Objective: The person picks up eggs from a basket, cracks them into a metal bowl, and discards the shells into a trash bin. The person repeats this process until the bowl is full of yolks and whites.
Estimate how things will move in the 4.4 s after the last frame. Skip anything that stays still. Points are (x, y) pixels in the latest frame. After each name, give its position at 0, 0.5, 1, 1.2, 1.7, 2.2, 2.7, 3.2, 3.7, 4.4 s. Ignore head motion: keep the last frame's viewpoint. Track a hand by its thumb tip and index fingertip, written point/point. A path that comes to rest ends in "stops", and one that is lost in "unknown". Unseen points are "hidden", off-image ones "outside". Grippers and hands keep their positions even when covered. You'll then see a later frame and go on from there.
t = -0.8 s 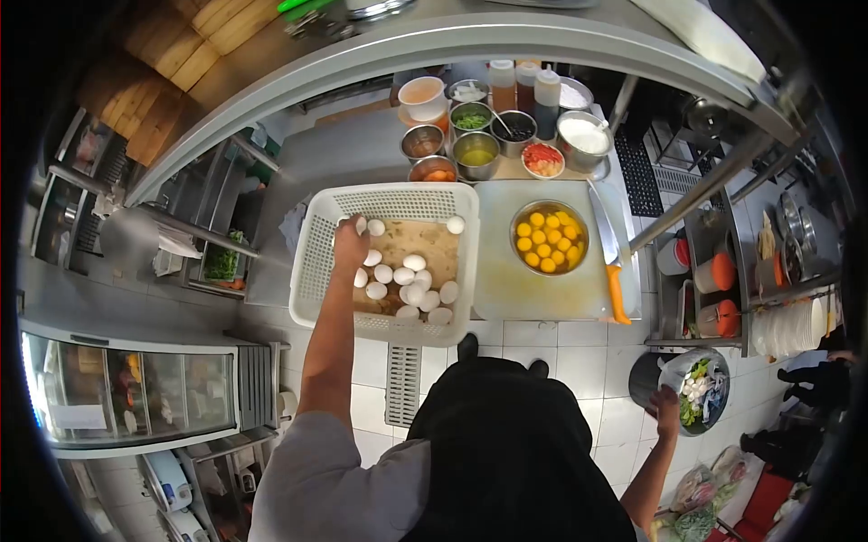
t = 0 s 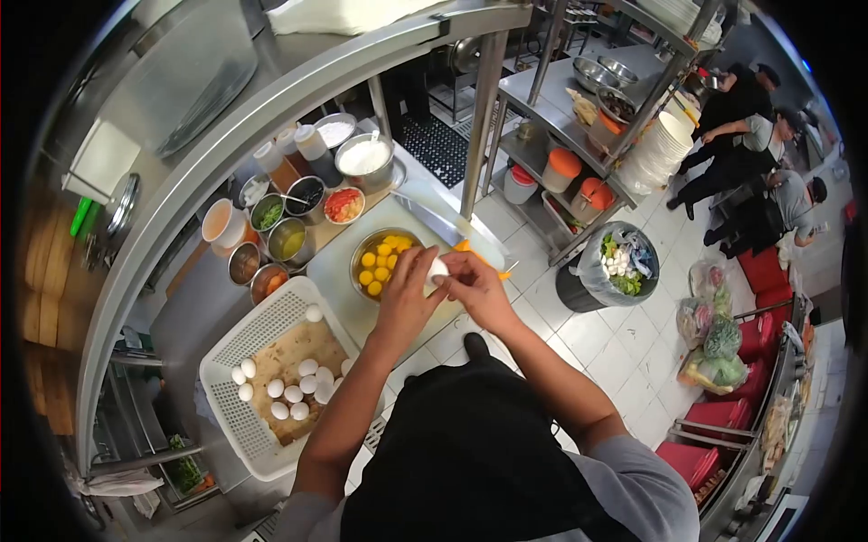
white egg: (437, 272) (503, 159) (470, 216) (439, 238) (407, 265) (396, 267) (379, 261) (365, 259) (340, 262) (425, 275)
white eggshell half: hidden hidden hidden hidden hidden hidden hidden hidden (395, 242) (644, 253)
left hand: (444, 289)/(435, 249) (461, 288)/(457, 273) (442, 241)/(435, 215) (438, 251)/(434, 225) (405, 273)/(405, 253) (394, 269)/(395, 261) (379, 264)/(375, 259) (363, 268)/(359, 249) (342, 275)/(337, 252) (431, 288)/(416, 266)
right hand: (439, 282)/(439, 262) (504, 163)/(498, 154) (484, 207)/(467, 204) (455, 224)/(447, 223) (603, 247)/(602, 226) (405, 281)/(391, 256) (380, 278)/(374, 255) (398, 260)/(378, 251) (407, 256)/(400, 229) (636, 257)/(645, 241)

